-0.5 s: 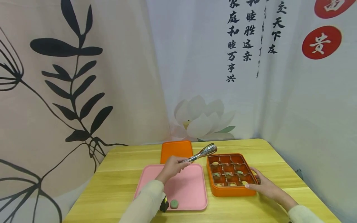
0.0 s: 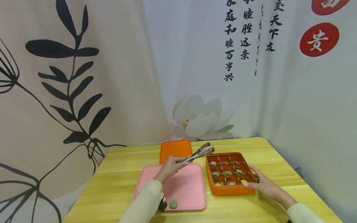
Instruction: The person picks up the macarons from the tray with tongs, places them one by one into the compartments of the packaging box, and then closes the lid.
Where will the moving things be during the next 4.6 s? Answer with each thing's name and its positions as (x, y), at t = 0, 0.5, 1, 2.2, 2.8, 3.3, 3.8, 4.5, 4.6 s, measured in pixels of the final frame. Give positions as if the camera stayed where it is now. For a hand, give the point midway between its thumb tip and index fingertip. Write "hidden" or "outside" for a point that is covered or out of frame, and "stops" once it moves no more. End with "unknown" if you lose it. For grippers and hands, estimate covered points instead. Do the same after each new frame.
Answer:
metal tongs: (195, 155) (180, 166) (155, 191) (155, 196) (165, 179) (198, 158) (211, 156) (154, 147) (148, 148)
green macaron: (173, 204) (173, 204) (173, 204) (173, 192) (181, 173) (211, 153) (223, 163) stops
left hand: (185, 163) (168, 172) (142, 196) (142, 203) (153, 186) (186, 166) (200, 164) (149, 154) (142, 156)

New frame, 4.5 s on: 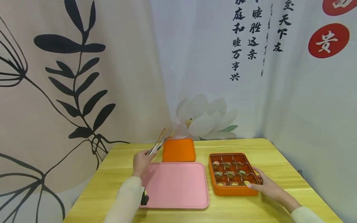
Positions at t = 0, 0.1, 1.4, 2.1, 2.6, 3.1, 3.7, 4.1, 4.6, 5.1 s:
metal tongs: (158, 145) (152, 146) (119, 169) (116, 177) stops
orange box lid: (179, 151) (179, 151) (179, 151) (179, 151) (179, 150) (178, 148) (192, 140) (204, 139) (233, 150) (235, 168)
left hand: (152, 152) (145, 153) (116, 172) (156, 152) (162, 156) (159, 154) (172, 143) (184, 137) (213, 153) (219, 178)
right hand: (247, 175) (247, 175) (242, 157) (193, 147) (192, 153) (193, 152) (204, 137) (219, 138) (241, 146) (242, 164)

